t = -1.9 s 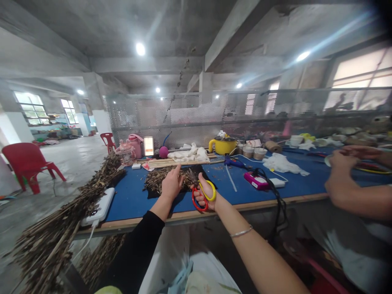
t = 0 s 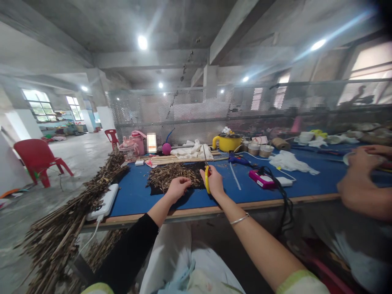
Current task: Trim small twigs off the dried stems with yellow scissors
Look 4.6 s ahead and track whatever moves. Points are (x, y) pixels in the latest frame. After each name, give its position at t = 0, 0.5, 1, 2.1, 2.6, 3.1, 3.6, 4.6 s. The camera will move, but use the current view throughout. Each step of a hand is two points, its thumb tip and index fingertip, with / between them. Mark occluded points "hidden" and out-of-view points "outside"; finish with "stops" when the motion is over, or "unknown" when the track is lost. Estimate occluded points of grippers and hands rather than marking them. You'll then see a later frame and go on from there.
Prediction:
yellow-handled scissors: (206, 173) (196, 178) stops
left hand: (193, 181)/(192, 182) (187, 172)/(188, 169) (193, 174)/(194, 173) (189, 174)/(191, 173) (190, 173)/(192, 172) (187, 173)/(190, 173) stops
right hand: (202, 170)/(205, 167) (190, 182)/(196, 169) (190, 181)/(196, 168) (190, 184)/(196, 171) stops

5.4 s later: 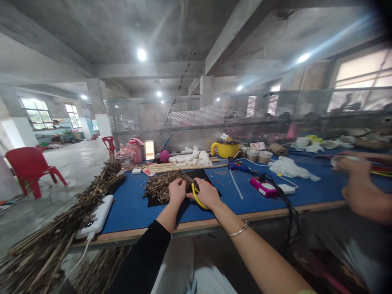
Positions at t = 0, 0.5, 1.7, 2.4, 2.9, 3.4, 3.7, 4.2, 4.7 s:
yellow-handled scissors: (194, 189) (197, 187) (205, 181) (204, 181) (203, 181) (202, 182) (200, 184) stops
left hand: (185, 181)/(188, 186) (186, 182)/(187, 184) (160, 188)/(160, 188) (159, 180)/(159, 181) (160, 181)/(160, 176) unknown
right hand: (189, 194)/(194, 181) (191, 190)/(197, 181) (199, 181)/(205, 175) (198, 182)/(204, 175) (198, 182)/(203, 176) (196, 185)/(202, 176) (194, 187)/(199, 176) stops

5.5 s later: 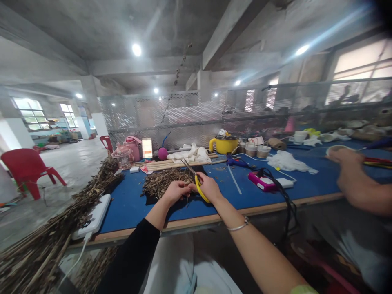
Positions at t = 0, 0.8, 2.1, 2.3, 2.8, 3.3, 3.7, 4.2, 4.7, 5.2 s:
small dried stem: (187, 195) (185, 192) (187, 182) (186, 184) (184, 185) (186, 182) (184, 183) (185, 184) (184, 184) (189, 191)
left hand: (193, 188)/(190, 191) (189, 181)/(186, 187) (188, 171)/(191, 170) (189, 171)/(190, 172) (186, 172)/(185, 173) (187, 172)/(186, 174) (184, 171)/(183, 173) (185, 172)/(185, 175) (182, 173)/(183, 175) (191, 183)/(192, 182)
right hand: (192, 185)/(196, 174) (193, 182)/(198, 174) (193, 183)/(195, 173) (192, 184)/(195, 175) (190, 188)/(195, 175) (191, 187)/(196, 180) (189, 191)/(194, 177) (190, 189)/(194, 179) (188, 182)/(193, 173) (185, 179)/(190, 170)

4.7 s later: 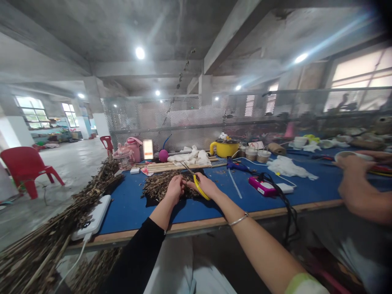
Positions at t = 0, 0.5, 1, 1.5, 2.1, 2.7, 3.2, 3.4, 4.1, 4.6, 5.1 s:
small dried stem: (185, 186) (190, 194) (190, 195) (189, 194) (189, 193) (188, 188) stops
left hand: (184, 175)/(184, 178) (192, 186)/(193, 185) (192, 182)/(191, 182) (193, 182)/(192, 182) (191, 179)/(190, 180) (191, 179)/(190, 179) (194, 180)/(193, 180) (193, 180)/(193, 180) (192, 180)/(192, 180) (190, 178)/(190, 179) (192, 181)/(192, 181)

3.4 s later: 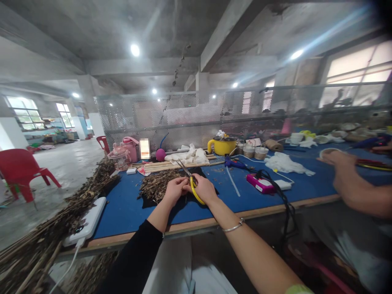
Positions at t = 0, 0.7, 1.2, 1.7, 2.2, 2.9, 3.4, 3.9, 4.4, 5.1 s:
right hand: (186, 187)/(191, 176) (185, 190)/(190, 178) (183, 192)/(190, 180) (185, 189)/(192, 177) (185, 190)/(191, 180) (184, 190)/(191, 178) (185, 190)/(191, 181) (183, 192)/(191, 182) (184, 191)/(191, 184) (185, 191)/(190, 181)

